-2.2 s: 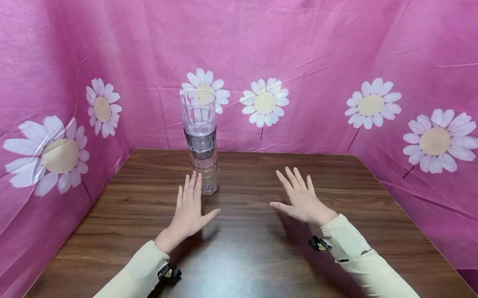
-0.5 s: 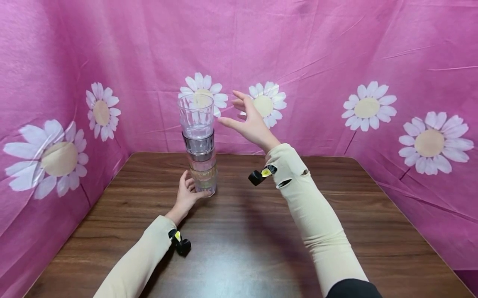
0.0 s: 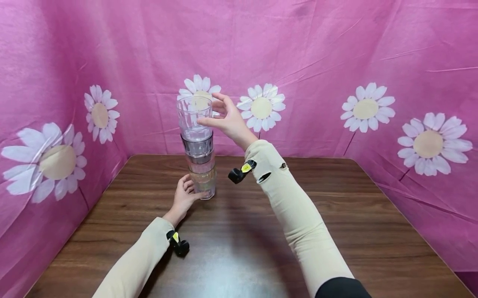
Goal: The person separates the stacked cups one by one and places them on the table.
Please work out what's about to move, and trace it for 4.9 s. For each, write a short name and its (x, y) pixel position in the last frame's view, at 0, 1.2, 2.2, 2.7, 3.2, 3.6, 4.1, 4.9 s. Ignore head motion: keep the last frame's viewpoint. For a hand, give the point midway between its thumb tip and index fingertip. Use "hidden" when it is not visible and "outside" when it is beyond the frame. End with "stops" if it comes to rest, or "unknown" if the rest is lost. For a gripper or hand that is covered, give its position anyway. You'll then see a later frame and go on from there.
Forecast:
clear glass cup: (195, 117) (196, 112) (214, 97) (233, 105) (245, 123) (251, 139) (258, 152) (276, 162)
right hand: (210, 104) (205, 100) (226, 85) (244, 94) (255, 116) (262, 131) (268, 146) (287, 157)

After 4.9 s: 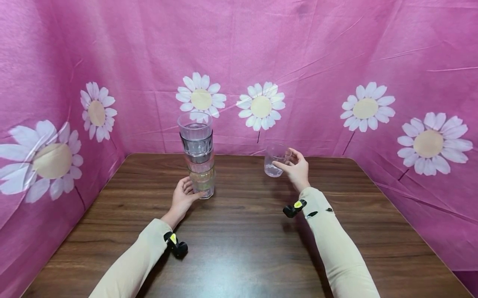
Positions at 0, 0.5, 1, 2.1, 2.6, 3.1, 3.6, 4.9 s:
clear glass cup: (276, 161) (296, 165) (314, 171) (344, 180) stops
right hand: (287, 156) (307, 161) (325, 166) (359, 177) (359, 178) (361, 178) (363, 167) (314, 147)

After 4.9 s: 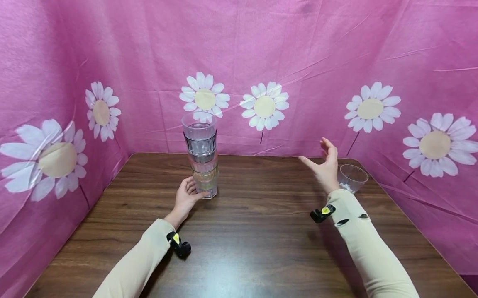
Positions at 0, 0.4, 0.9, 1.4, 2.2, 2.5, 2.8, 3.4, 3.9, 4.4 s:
clear faceted glass cup: (199, 133) (199, 133) (199, 133) (199, 133) (199, 133) (200, 134) (200, 134) (199, 133) (201, 129) (203, 121)
right hand: (318, 148) (293, 153) (265, 154) (242, 152) (213, 133) (211, 125) (208, 124) (207, 124) (208, 121) (210, 114)

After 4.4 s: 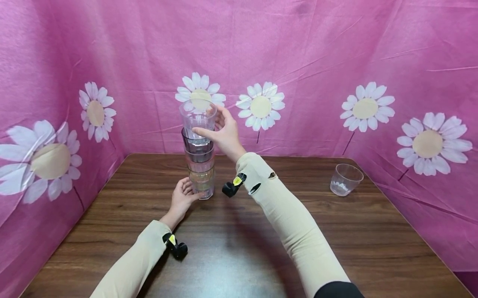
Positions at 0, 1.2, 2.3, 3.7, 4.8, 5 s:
clear faceted glass cup: (199, 121) (229, 113) (254, 150) (287, 170) (311, 178) (312, 178)
right hand: (206, 115) (239, 107) (262, 147) (296, 168) (321, 176) (323, 177)

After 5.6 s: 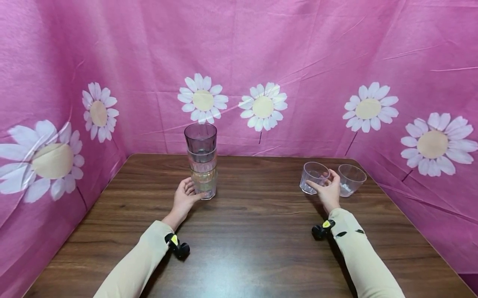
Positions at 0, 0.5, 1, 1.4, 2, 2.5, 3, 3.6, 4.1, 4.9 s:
right hand: (325, 177) (327, 170) (313, 159) (289, 156) (258, 154) (230, 150) (214, 143) (208, 142) (206, 142) (210, 133)

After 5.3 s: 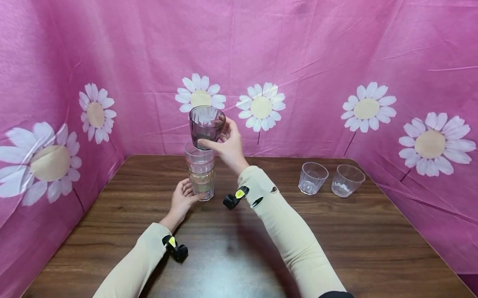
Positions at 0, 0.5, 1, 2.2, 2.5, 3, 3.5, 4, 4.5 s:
dark smoky gray glass cup: (207, 127) (222, 129) (235, 137) (257, 165) (263, 167) (271, 173) (277, 176) stops
right hand: (212, 129) (227, 129) (242, 137) (263, 166) (270, 170) (278, 175) (284, 178) stops

